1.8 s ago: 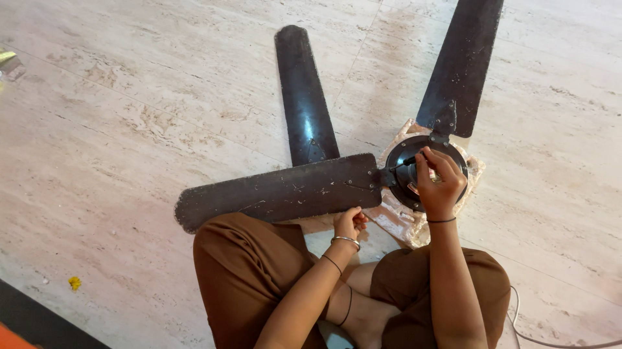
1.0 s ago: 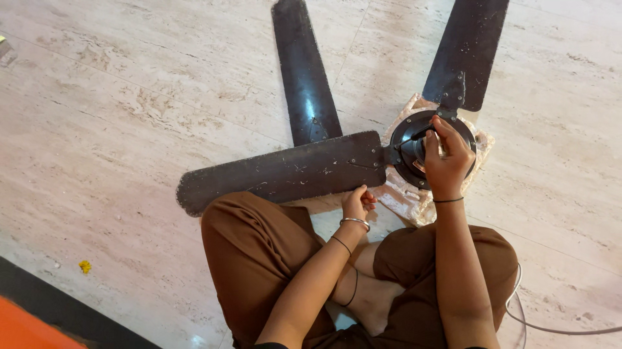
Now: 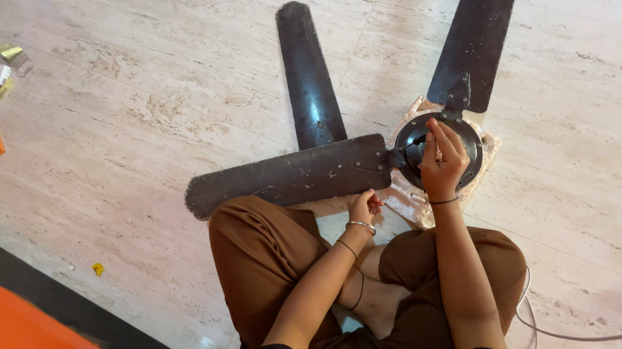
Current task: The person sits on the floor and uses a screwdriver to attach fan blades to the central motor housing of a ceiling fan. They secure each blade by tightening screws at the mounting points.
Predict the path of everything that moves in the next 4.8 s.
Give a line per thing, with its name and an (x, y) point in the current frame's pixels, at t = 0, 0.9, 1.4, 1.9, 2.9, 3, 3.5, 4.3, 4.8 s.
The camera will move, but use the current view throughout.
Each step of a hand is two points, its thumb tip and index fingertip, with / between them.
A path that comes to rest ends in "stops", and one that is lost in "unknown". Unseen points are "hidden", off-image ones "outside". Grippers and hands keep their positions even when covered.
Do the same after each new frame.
black-handled screwdriver: (420, 140) (420, 139) (411, 145) (408, 147) (414, 139) (415, 139) (418, 141) (410, 146) (416, 139)
right hand: (427, 133)/(431, 124) (422, 138)/(423, 124) (415, 141)/(417, 118) (413, 139)/(418, 120) (428, 143)/(417, 122) (429, 142)/(418, 124) (433, 142)/(424, 126) (412, 138)/(411, 132) (421, 141)/(421, 123)

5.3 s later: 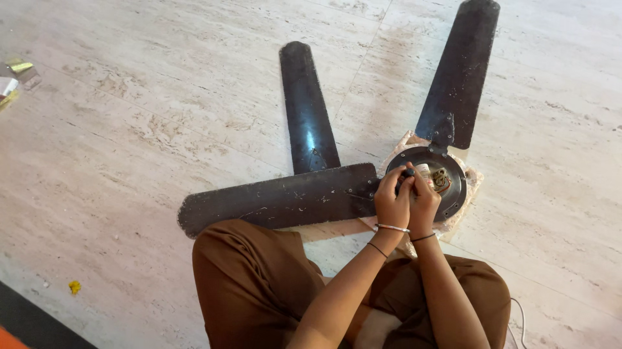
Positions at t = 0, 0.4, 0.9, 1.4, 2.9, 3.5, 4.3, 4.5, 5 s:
white foam packing block: (443, 223) (443, 223) (443, 223) (460, 231) (463, 226) (479, 223) (476, 227) (476, 227) (470, 224)
left hand: (409, 177)/(404, 166) (415, 162)/(410, 162) (409, 148)/(410, 160) (396, 140)/(395, 164) (404, 140)/(406, 165) (415, 138)/(411, 161) (414, 142)/(416, 164) (410, 140)/(411, 164) (423, 143)/(418, 165)
right hand: (408, 177)/(410, 162) (404, 182)/(408, 164) (461, 178)/(465, 170) (476, 190)/(487, 192) (465, 194)/(457, 214) (467, 195)/(461, 218) stops

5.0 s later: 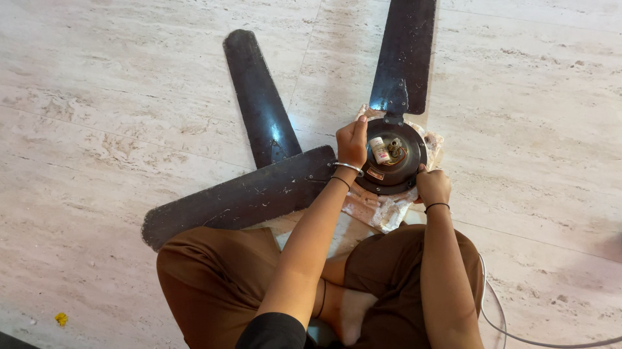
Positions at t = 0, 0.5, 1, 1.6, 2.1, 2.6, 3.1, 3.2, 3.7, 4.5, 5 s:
black-handled screwdriver: hidden hidden hidden (309, 251) (304, 240) (298, 227) (304, 235) (304, 236) (304, 229) stops
black ceiling fan motor with attached blades: (389, 155) (386, 155) (386, 155) (385, 153) (383, 156) (383, 158) (382, 157) (383, 157) (378, 162) (362, 167) (360, 149)
white foam packing block: (385, 201) (381, 201) (379, 200) (380, 198) (379, 201) (375, 202) (373, 201) (374, 201) (352, 201) (327, 190) (324, 171)
left hand: (362, 117)/(363, 141) (365, 118)/(363, 141) (382, 132)/(373, 151) (314, 213)/(314, 224) (287, 213)/(287, 221) (281, 202)/(281, 206) (292, 205)/(294, 204) (293, 204)/(294, 205) (289, 199)/(291, 206) (294, 198)/(296, 204) (293, 202)/(293, 207)
right hand: (420, 163)/(421, 184) (419, 164)/(420, 185) (418, 164)/(417, 185) (419, 164)/(420, 182) (418, 166)/(419, 185) (416, 168)/(415, 193) (422, 148)/(437, 134) (424, 147)/(433, 136) (420, 167)/(430, 168) (365, 214)/(402, 210) (371, 195)/(395, 194)

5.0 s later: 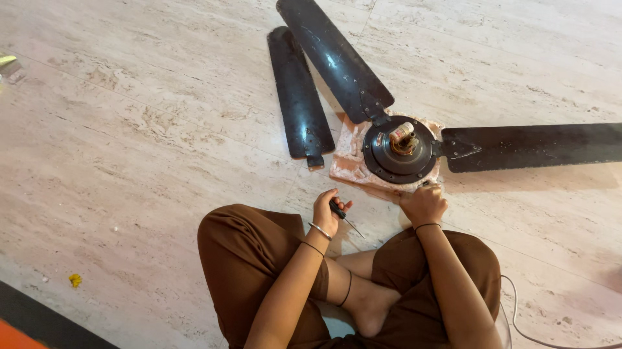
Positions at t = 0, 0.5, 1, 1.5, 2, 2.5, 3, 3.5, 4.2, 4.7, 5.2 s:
black-handled screwdriver: (342, 215) (344, 214) (347, 214) (352, 219) (352, 220) (363, 226) (363, 224) (363, 224) (362, 222) stops
black ceiling fan motor with attached blades: (399, 149) (403, 134) stops
white foam packing block: (362, 167) (364, 149) stops
left hand: (334, 190)/(333, 195) (337, 191)/(338, 194) (339, 192)/(341, 193) (343, 194)/(346, 196) (347, 198)/(347, 201) (361, 203)/(360, 205) (357, 201)/(357, 201) (356, 201)/(357, 201) (355, 199)/(356, 199) (354, 198)/(355, 198) (350, 195)/(350, 197)
right hand: (405, 193)/(428, 194) (404, 178)/(426, 180) (427, 174)/(428, 171) (424, 172)/(427, 174) (429, 172)/(429, 174) (422, 170)/(426, 172) (422, 173)/(424, 175) (420, 172)/(428, 173) (423, 174)/(424, 172) (422, 172)/(424, 171) (424, 171)/(430, 164)

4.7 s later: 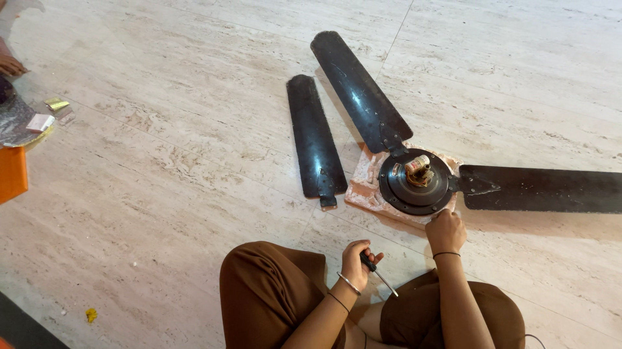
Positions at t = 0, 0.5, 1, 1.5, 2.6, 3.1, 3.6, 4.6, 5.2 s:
black-handled screwdriver: (373, 268) (372, 265) (363, 256) (370, 245) (453, 221) (438, 222) (436, 223) (419, 228) (411, 227)
black fan blade: (315, 139) (315, 139) (315, 139) (315, 139) (322, 136) (318, 125) (320, 125) (300, 187) (328, 197)
left hand: (366, 243)/(367, 243) (363, 240)/(363, 241) (348, 230)/(352, 235) (344, 225)/(348, 227) (321, 199)/(327, 199) (319, 189)/(324, 189) (331, 189)/(329, 186) (370, 225)/(363, 223) (381, 235)/(383, 236)
right hand: (438, 219)/(440, 219) (440, 218)/(446, 212) (379, 245)/(375, 246) (370, 250)/(369, 248) (441, 218)/(449, 235) (429, 219)/(438, 229) (429, 220)/(436, 230) (407, 224)/(418, 217) (393, 222)/(396, 231)

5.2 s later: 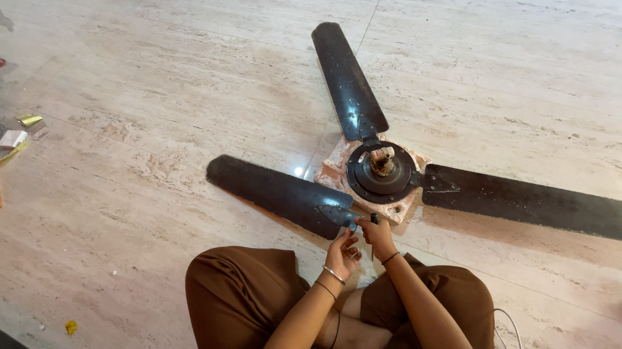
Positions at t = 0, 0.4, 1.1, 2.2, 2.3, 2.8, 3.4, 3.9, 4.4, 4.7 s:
black-handled screwdriver: (374, 222) (384, 218) (389, 221) (358, 238) (357, 238) (367, 232) (394, 224) stops
black ceiling fan motor with attached blades: (381, 172) (381, 172) (377, 177) (371, 189) (371, 189) (373, 187) stops
black fan blade: (282, 196) (285, 196) (269, 202) (266, 202) (266, 200) (252, 210) (224, 208) (225, 220) (230, 232) (225, 241)
white foam packing block: (346, 187) (346, 187) (344, 176) (340, 174) (338, 171) (343, 206) (354, 217) stops
left hand: (347, 232)/(350, 233) (309, 208)/(315, 204) (305, 210)/(307, 206) (303, 210)/(304, 207) (302, 210)/(303, 205) (304, 210)/(296, 205) (309, 211)/(304, 211) (323, 219)/(318, 216) (334, 222)/(334, 229) (333, 225)/(328, 222)
right hand: (357, 219)/(361, 227) (371, 215)/(378, 221) (388, 226)/(395, 215) (363, 236)/(367, 236) (361, 236)/(366, 237) (363, 230)/(372, 230) (381, 225)/(379, 223) (377, 225)/(379, 225) stops

